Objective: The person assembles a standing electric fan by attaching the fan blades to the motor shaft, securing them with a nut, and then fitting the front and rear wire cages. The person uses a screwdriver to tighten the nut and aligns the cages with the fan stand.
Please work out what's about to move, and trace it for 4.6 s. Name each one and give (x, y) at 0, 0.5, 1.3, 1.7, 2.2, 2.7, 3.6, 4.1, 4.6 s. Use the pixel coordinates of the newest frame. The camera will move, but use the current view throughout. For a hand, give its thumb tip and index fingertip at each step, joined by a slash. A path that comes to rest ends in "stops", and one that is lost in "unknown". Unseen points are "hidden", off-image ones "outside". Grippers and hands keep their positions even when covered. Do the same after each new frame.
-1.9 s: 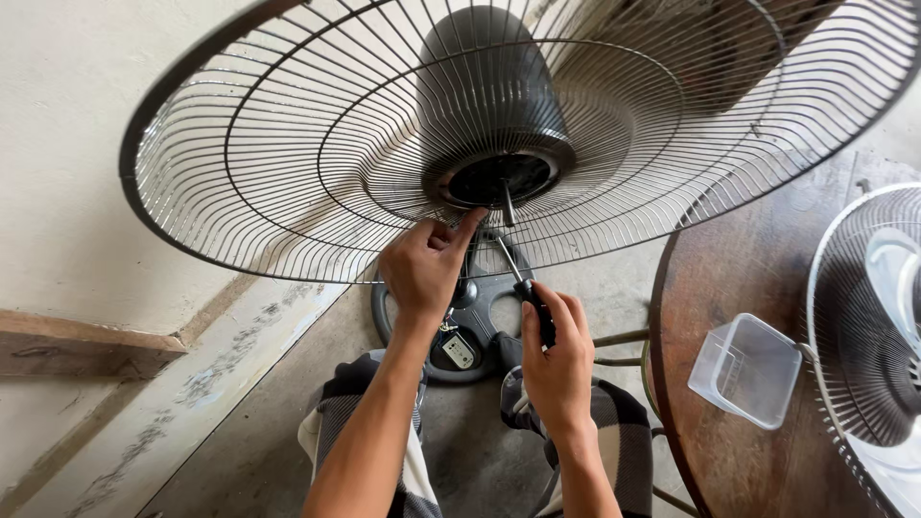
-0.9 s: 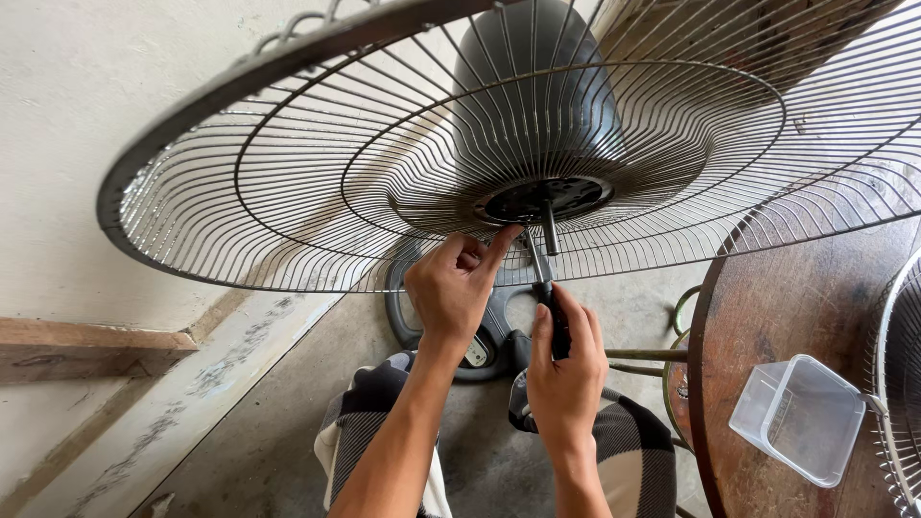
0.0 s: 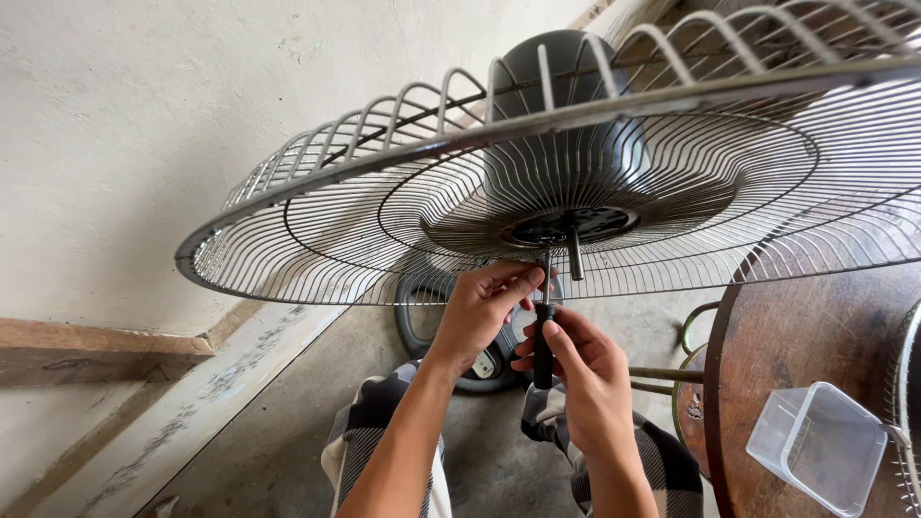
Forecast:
left hand: (537, 277)/(546, 278) (546, 281)/(552, 282) (547, 314)/(555, 310) (553, 308)/(552, 303) (550, 309)/(563, 305) (544, 309)/(554, 305) (543, 313)/(556, 306) (552, 314)/(548, 307) (541, 312)/(555, 306)
right hand: (553, 326)/(539, 310) (563, 326)/(532, 314) (562, 347)/(540, 339) (536, 366)/(551, 346) (552, 356)/(548, 346) (557, 356)/(536, 355) (550, 364)/(528, 362) (539, 373)/(542, 361) (552, 369)/(537, 357)

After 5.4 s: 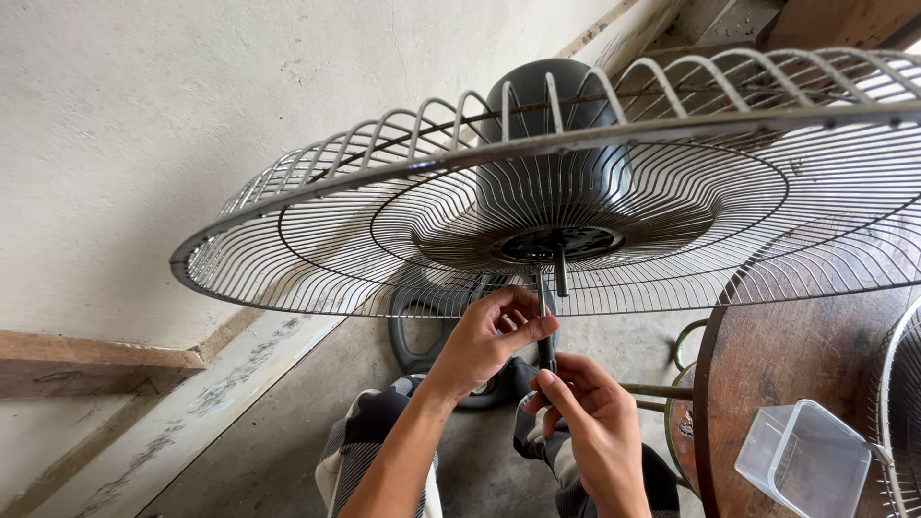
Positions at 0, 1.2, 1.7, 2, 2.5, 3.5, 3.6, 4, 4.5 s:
left hand: (555, 324)/(549, 324) (559, 322)/(553, 323) (547, 323)/(557, 322) (548, 322)/(552, 323) (554, 319)/(548, 319) (552, 318)/(553, 311) (552, 319)/(551, 313) (536, 315)/(552, 305) (544, 316)/(552, 309)

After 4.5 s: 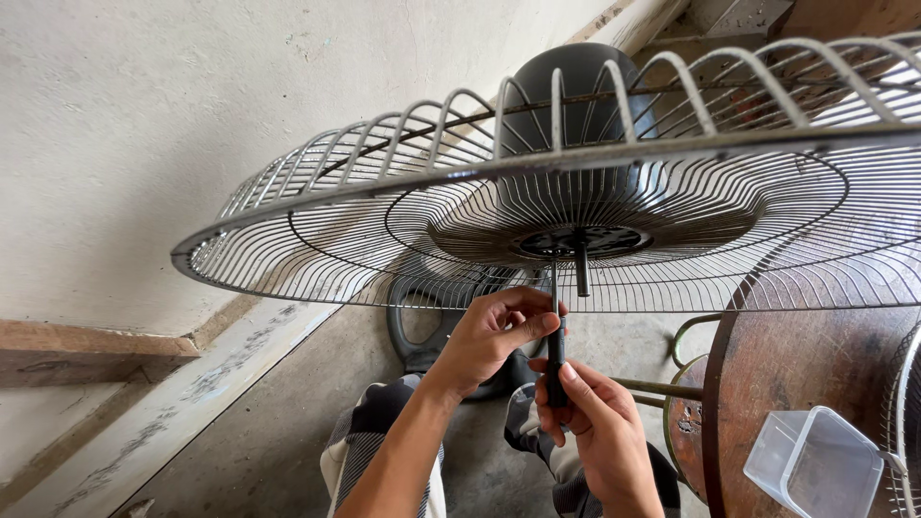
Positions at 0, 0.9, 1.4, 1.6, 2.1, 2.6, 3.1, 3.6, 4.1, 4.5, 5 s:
right hand: (569, 369)/(536, 365) (563, 371)/(537, 368) (543, 375)/(538, 372) (537, 377)/(539, 368) (557, 370)/(537, 362) (553, 373)/(548, 360) (565, 372)/(551, 356) (566, 368)/(533, 368) (554, 377)/(549, 371) (565, 374)/(543, 369) (547, 387)/(545, 370)

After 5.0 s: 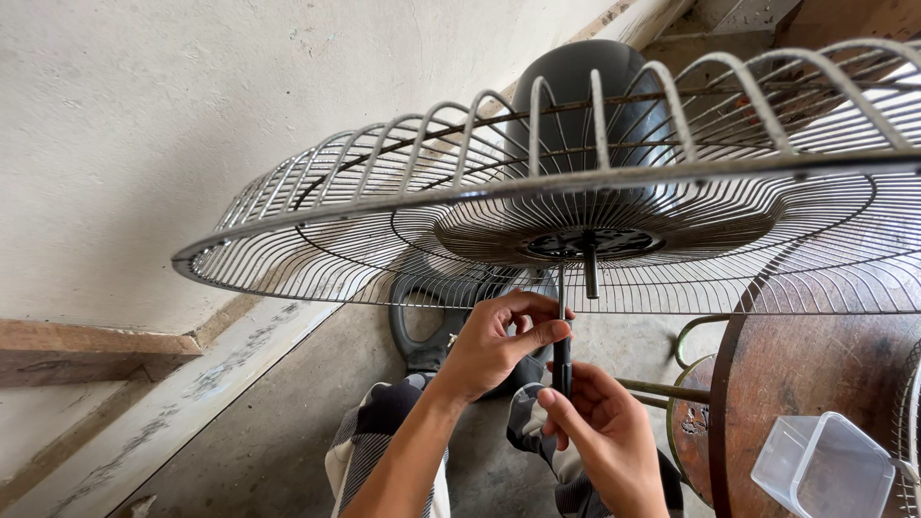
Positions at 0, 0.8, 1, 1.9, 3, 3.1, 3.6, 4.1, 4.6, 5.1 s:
left hand: (566, 331)/(569, 321) (560, 326)/(571, 316) (563, 325)/(570, 317) (568, 322)/(565, 314) (577, 315)/(567, 311) (580, 319)/(571, 313) (570, 313)/(581, 307) (577, 316)/(574, 312) (584, 314)/(564, 319) (576, 316)/(568, 312)
right hand: (553, 391)/(550, 373) (574, 377)/(543, 370) (578, 374)/(543, 368) (563, 371)/(544, 365) (556, 360)/(550, 350) (562, 359)/(550, 347) (578, 352)/(547, 352) (590, 349)/(550, 360) (585, 345)/(551, 365) (552, 361)/(541, 358)

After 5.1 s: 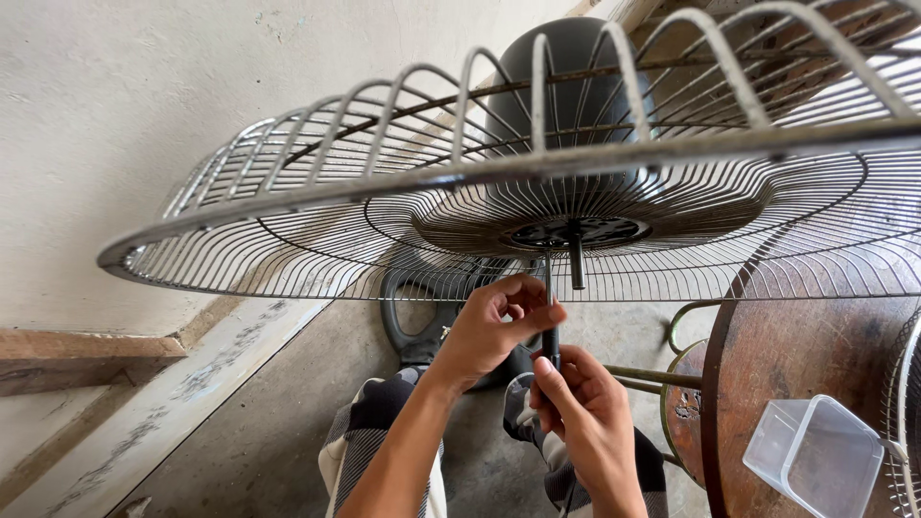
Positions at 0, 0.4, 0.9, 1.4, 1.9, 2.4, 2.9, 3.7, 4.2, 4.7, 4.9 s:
black-handled screwdriver: (550, 329) (549, 330) (548, 330) (547, 332) (547, 334) (547, 336) (547, 337) (545, 339) (542, 342) (552, 358) (592, 405)
left hand: (566, 316)/(558, 313) (555, 320)/(564, 311) (560, 321)/(556, 319) (563, 329)/(548, 323) (552, 315)/(549, 313) (546, 313)/(547, 312) (546, 317)/(547, 312) (547, 321)/(549, 322) (549, 326)/(546, 324) (542, 339)/(540, 335) (501, 348)/(500, 347)
right hand: (543, 362)/(533, 359) (555, 357)/(527, 361) (568, 352)/(531, 368) (536, 368)/(546, 363) (548, 365)/(540, 362) (555, 364)/(535, 365) (557, 364)/(531, 367) (560, 367)/(528, 372) (555, 365)/(520, 372) (564, 377)/(540, 379) (588, 423)/(568, 414)

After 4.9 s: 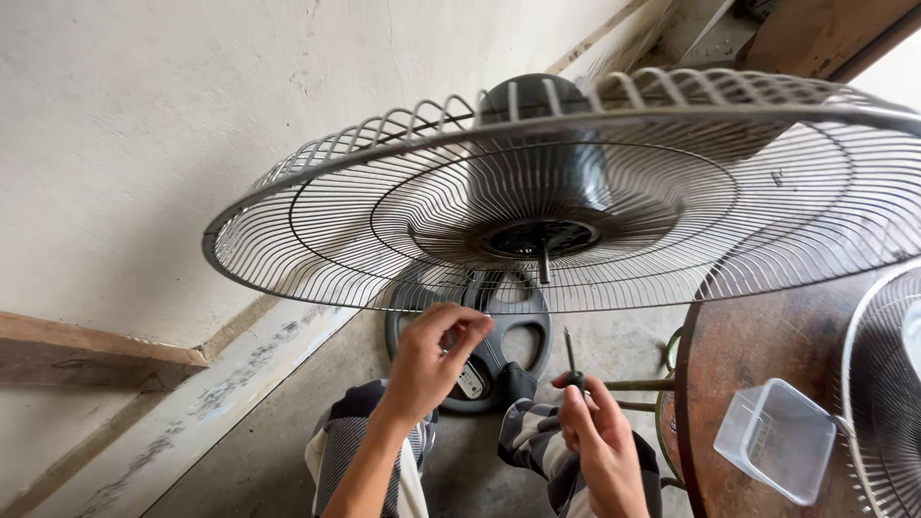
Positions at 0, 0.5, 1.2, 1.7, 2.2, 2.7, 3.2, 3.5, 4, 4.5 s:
black-handled screwdriver: (574, 377) (882, 366) (910, 239) (905, 245) (904, 267) (805, 378) outside outside outside outside
left hand: (489, 326)/(488, 328) (411, 271)/(300, 226) (362, 153)/(334, 147) (356, 156)/(328, 156) (357, 187)/(297, 147) (470, 344)/(427, 326) outside outside outside outside
right hand: (571, 392)/(555, 389) (807, 343)/(841, 334) (876, 227)/(874, 239) (872, 230)/(868, 240) (867, 255)/(910, 214) (791, 369)/(854, 321) outside outside outside outside

